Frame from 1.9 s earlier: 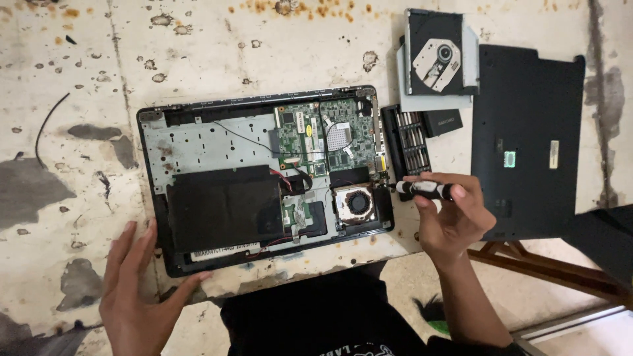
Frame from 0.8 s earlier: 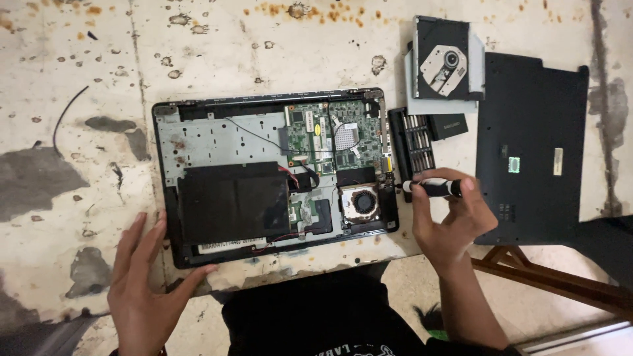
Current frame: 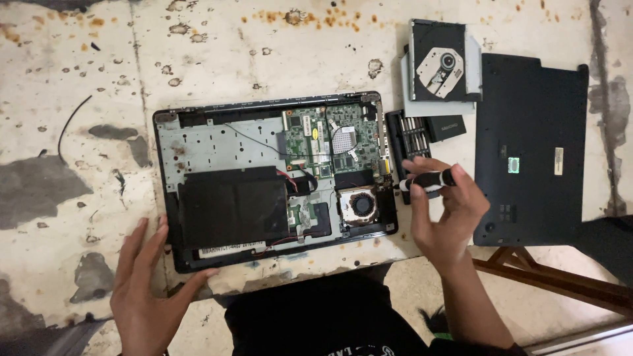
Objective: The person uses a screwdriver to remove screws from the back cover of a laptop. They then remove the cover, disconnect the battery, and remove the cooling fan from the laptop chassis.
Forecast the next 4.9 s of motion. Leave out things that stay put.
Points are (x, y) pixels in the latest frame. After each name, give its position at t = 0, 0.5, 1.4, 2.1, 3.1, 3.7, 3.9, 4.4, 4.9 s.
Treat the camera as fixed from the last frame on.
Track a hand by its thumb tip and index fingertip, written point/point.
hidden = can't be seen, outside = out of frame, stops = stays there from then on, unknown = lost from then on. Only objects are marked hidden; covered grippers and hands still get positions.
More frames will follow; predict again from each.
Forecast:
black and white screwdriver: (424, 181) (422, 179) (423, 180) (425, 185) (424, 193) (447, 211) (450, 215) (445, 220) (452, 218)
left hand: (206, 272)/(164, 228) (205, 272)/(174, 230) (209, 269)/(179, 233) (209, 269)/(178, 231) (367, 254)/(359, 217) (254, 113)/(261, 108) (230, 61)/(232, 66) (222, 66)/(225, 56) (202, 202)/(195, 175)
right hand: (416, 185)/(455, 168) (420, 183)/(452, 163) (412, 183)/(451, 171) (399, 190)/(461, 179) (416, 196)/(485, 165) (435, 211)/(490, 193) (435, 212)/(496, 206) (431, 217)/(491, 210) (439, 215)/(500, 219)

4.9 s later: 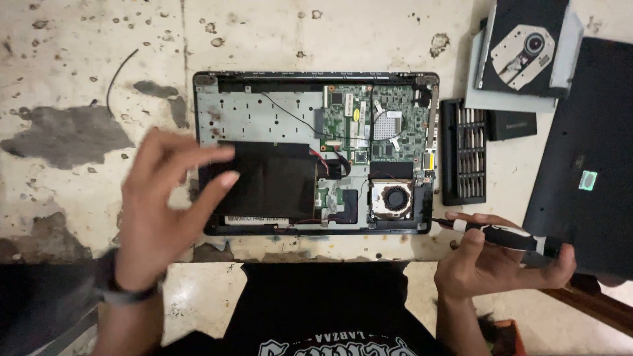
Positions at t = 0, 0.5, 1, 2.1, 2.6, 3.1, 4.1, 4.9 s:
black and white screwdriver: (500, 235) (502, 228) (516, 220) (432, 239) (280, 225) (270, 222) (259, 255) (268, 242)
left hand: (233, 177)/(228, 149) (214, 211)/(206, 207) (215, 209)/(212, 201) (247, 235)/(237, 192) (240, 238)/(216, 199) stops
right hand: (485, 229)/(561, 249) (492, 231)/(563, 227) (515, 216)/(575, 211) (438, 238)/(484, 228) (281, 225)/(296, 209) (274, 220)/(282, 209) (264, 251)/(244, 270) (274, 239)/(265, 249)

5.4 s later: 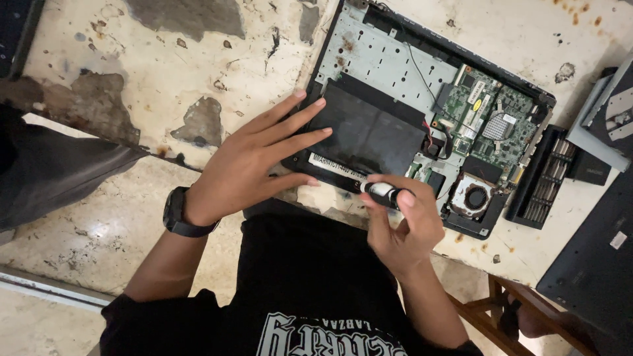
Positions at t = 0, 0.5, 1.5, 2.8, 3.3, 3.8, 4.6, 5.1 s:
black and white screwdriver: (380, 191) (381, 194) (427, 185) (431, 185) (513, 203) (609, 198) (532, 261) (471, 267)
left hand: (316, 182)/(333, 131) (316, 183)/(333, 130) (316, 184)/(331, 130) (318, 190)/(332, 132) (422, 209)/(419, 213) (500, 190)/(508, 163) (415, 64)/(464, 44) outside
right hand: (375, 190)/(406, 196) (361, 194)/(407, 200) (422, 191)/(488, 177) (414, 183)/(486, 177) (498, 205)/(585, 192) (599, 198)/outside (530, 259)/(556, 263) (467, 261)/(449, 247)

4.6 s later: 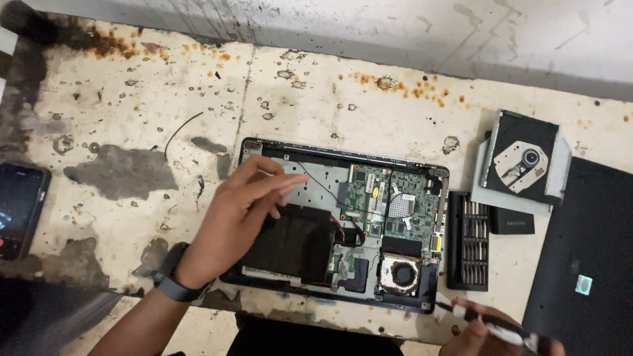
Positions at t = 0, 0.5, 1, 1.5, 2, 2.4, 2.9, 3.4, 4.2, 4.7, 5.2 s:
black and white screwdriver: (493, 324) (482, 325) (485, 323) (489, 337) (480, 282) (391, 220) (370, 222) (413, 234) (506, 313) (499, 323) (500, 319)
flat black laptop battery: (292, 243) (292, 243) (292, 243) (292, 243) (292, 243) (292, 243) (292, 243) (292, 243) (282, 245) (213, 93) (212, 108)
left hand: (280, 193)/(306, 175) (303, 115)/(317, 87) (307, 120)/(316, 87) (274, 252)/(276, 200) (321, 264)/(322, 228) (336, 241)/(341, 217) (337, 212)/(359, 192) (325, 220)/(344, 202) (282, 227)/(292, 211) (181, 73)/(179, 56) (194, 80)/(189, 71)
right hand: (490, 322)/(517, 323) (474, 319)/(455, 304) (475, 308)/(476, 308) (486, 332)/(551, 345) (445, 286)/(425, 265) (353, 228)/(363, 226) (343, 227)/(346, 227) (360, 235)/(368, 241) (487, 300)/(512, 303) (452, 304)/(456, 302) (449, 292)/(454, 306)

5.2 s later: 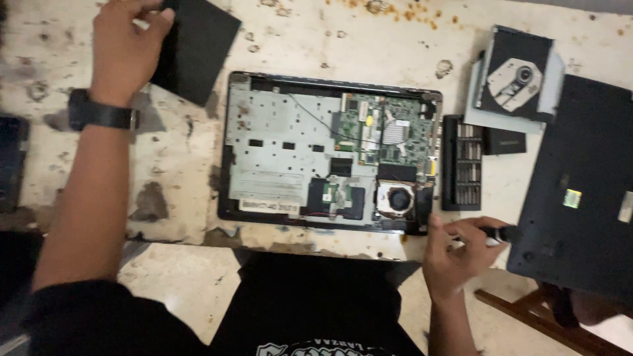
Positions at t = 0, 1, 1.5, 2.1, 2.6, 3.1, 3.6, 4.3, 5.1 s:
black and white screwdriver: (492, 234) (471, 205) (466, 187) (462, 180) (467, 195) (443, 219) (445, 214) (493, 187) (437, 210)
black speaker assembly with wires: (423, 203) (423, 203) (423, 203) (421, 211) (424, 211) (424, 205) (425, 207) (425, 207) (394, 235)
left hand: (170, 15)/(164, 6) (277, 174)/(279, 149) (407, 220)/(415, 187) (407, 223)/(416, 188) (394, 233)/(420, 197) (284, 233)/(298, 210) (255, 227)/(261, 210) (256, 225)/(257, 214) (339, 229)/(361, 228)
right hand: (443, 217)/(447, 229) (415, 230)/(432, 188) (425, 204)/(427, 188) (427, 205)/(426, 185) (419, 233)/(429, 183) (416, 234)/(412, 213) (422, 242)/(415, 214) (440, 216)/(448, 194) (423, 238)/(418, 218)

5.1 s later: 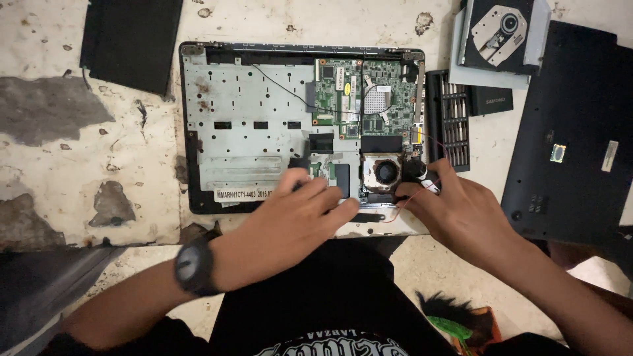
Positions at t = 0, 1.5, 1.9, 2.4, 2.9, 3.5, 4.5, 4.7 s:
black and white screwdriver: (423, 177) (472, 189) (469, 188) (512, 207) (508, 218) (509, 229) (536, 181) (547, 181)
black laptop back cover: (576, 140) (576, 140) (576, 140) (576, 140) (576, 140) (576, 140) (570, 98) (576, 92)
black speaker assembly with wires: (381, 208) (398, 188) (404, 184) (504, 174) (499, 114) (468, 104) stops
left hand: (323, 209)/(347, 206) (351, 194)/(364, 196) (384, 200)/(376, 188) (469, 171)/(471, 153) (502, 92)/(506, 89) outside (324, 268)/(358, 234) (293, 244)/(323, 208)
right hand: (411, 208)/(405, 187) (459, 185)/(463, 183) (460, 186)/(464, 184) (516, 208)/(522, 209) (511, 213)/(512, 214) (507, 229)/(517, 215) (501, 190)/(516, 158) (508, 183)/(524, 153)

